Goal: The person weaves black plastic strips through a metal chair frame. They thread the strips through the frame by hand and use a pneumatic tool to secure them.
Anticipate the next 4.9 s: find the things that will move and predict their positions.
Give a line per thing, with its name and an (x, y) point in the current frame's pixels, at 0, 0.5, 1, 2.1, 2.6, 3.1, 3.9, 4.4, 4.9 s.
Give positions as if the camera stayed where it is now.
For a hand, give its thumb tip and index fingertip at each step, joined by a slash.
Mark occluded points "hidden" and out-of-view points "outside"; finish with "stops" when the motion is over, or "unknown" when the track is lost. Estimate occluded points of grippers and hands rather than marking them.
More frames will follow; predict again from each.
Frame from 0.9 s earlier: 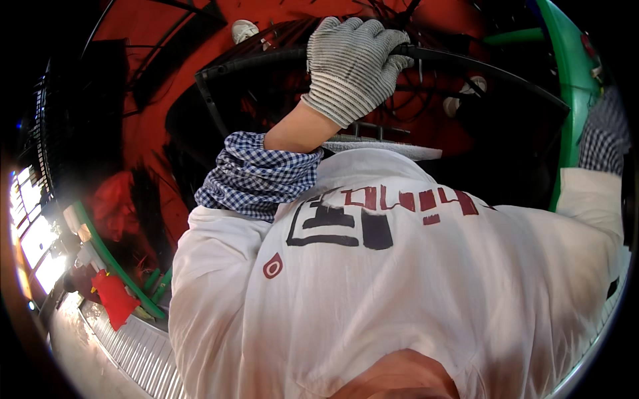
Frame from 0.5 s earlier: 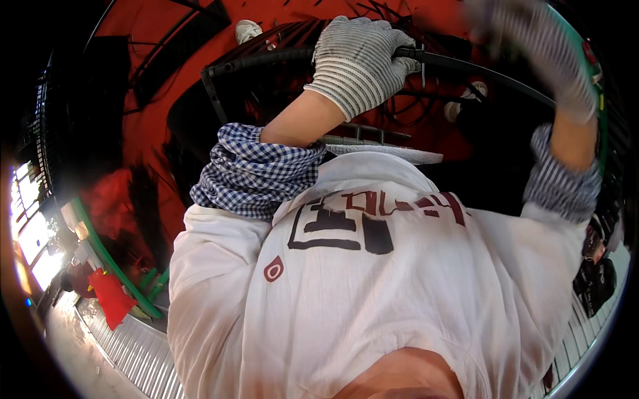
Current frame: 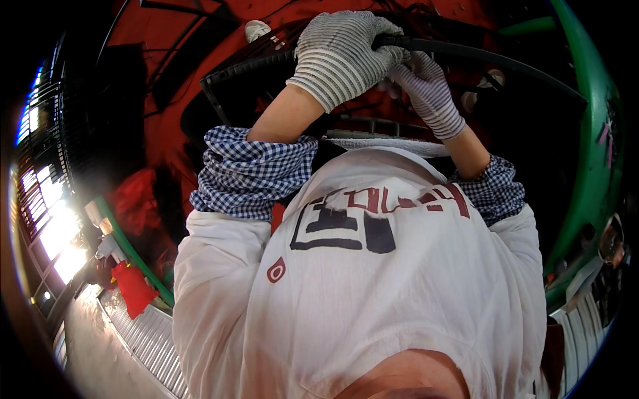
black metal chair frame with woven strips: (389, 58) (392, 43) (369, 59) (375, 40) (358, 48) (350, 102) (333, 48) (329, 40) (365, 33)
black plastic strip: (401, 68) (422, 68) (447, 94) (416, 56) (411, 7) (402, 55) (404, 19) (406, 46) outside
left hand: (403, 55)/(392, 43) (402, 43)/(393, 19) (386, 57)/(368, 39) (396, 30)/(390, 12) (387, 41)/(374, 20) (372, 95)/(365, 75) (370, 67)/(356, 46) (374, 91)/(363, 72) (349, 118)/(347, 100)
right hand: (387, 67)/(381, 48) (431, 73)/(419, 80) (459, 138)/(450, 134) (427, 74)/(423, 55) outside (376, 46)/(381, 50) (379, 13)/(379, 17) (378, 32)/(375, 33) outside

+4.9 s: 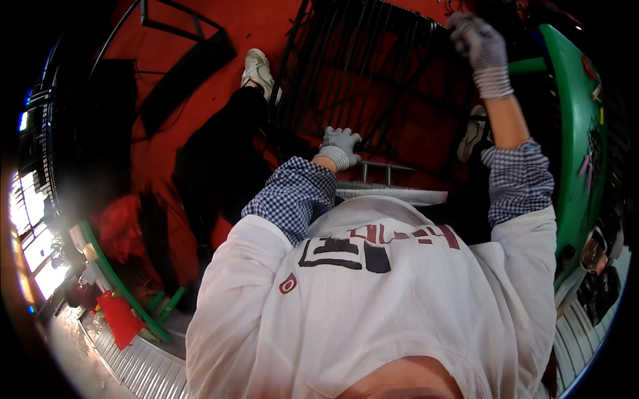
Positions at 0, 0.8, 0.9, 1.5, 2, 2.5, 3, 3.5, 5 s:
black metal chair frame with woven strips: (374, 80) (372, 64) (381, 62) (394, 58) (383, 54) outside (330, 40) (339, 94) (325, 115)
black plastic strip: (455, 26) (426, 3) (424, 2) outside outside outside (362, 53) (359, 133) (350, 105)
left hand: (357, 158)/(354, 141) (373, 146)/(361, 129) (378, 145)/(368, 128) outside outside outside (305, 93)/(314, 80) (326, 90)/(310, 72) (322, 117)/(313, 101)
right hand: (458, 16)/(452, 14) outside outside outside outside unknown

